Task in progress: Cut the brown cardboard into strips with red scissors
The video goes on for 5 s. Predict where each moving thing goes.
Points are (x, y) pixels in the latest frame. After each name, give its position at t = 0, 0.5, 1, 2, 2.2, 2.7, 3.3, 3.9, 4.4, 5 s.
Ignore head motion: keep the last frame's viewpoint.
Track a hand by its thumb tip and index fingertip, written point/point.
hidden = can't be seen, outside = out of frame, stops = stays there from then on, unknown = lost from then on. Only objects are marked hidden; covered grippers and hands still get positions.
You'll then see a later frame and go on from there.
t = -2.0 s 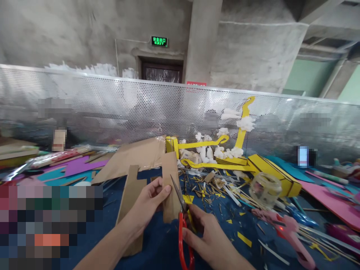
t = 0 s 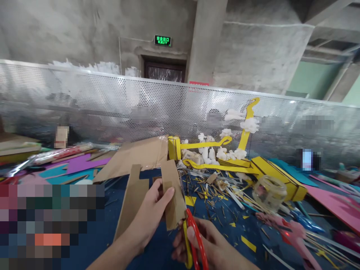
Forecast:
rectangular brown cardboard strip: (173, 195) (173, 194) (172, 192) (169, 191) (170, 192) (174, 197) (174, 196) (167, 202) (169, 204) (169, 206)
left hand: (178, 188)/(175, 183) (177, 186)/(175, 181) (175, 183)/(173, 183) (172, 181)/(172, 181) (173, 183)/(173, 183) (179, 187)/(178, 191) (179, 187)/(177, 192) (170, 179)/(171, 179) (170, 180)/(170, 189) (174, 182)/(170, 192)
right hand: (191, 228)/(178, 227) (188, 227)/(178, 231) (186, 225)/(177, 228) (190, 226)/(178, 229) (192, 230)/(178, 228) (191, 227)/(181, 234) (189, 228)/(181, 242) (182, 237)/(177, 242) (183, 242)/(181, 235) (194, 231)/(177, 229)

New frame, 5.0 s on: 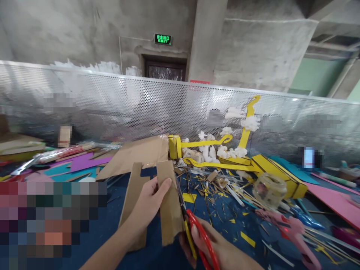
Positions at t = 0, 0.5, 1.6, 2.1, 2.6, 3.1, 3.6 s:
rectangular brown cardboard strip: (169, 202) (170, 204) (170, 203) (172, 205) (176, 212) stops
left hand: (173, 178)/(170, 189) (175, 180)/(173, 189) (173, 180)/(172, 190) (175, 180)/(172, 191) (181, 185)/(179, 197) (180, 185)/(179, 196) (181, 186)/(182, 193)
right hand: (193, 226)/(177, 224) (191, 227)/(174, 223) (187, 227)/(176, 219) (187, 233)/(176, 221) (192, 217)/(175, 220) (192, 220)/(182, 221) unknown

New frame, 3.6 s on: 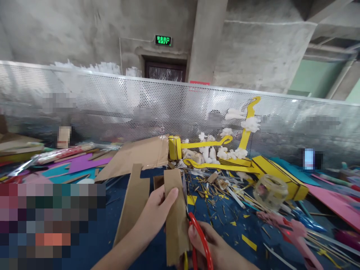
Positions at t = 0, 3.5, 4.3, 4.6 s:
left hand: (181, 188)/(182, 195) (184, 192)/(180, 206) stops

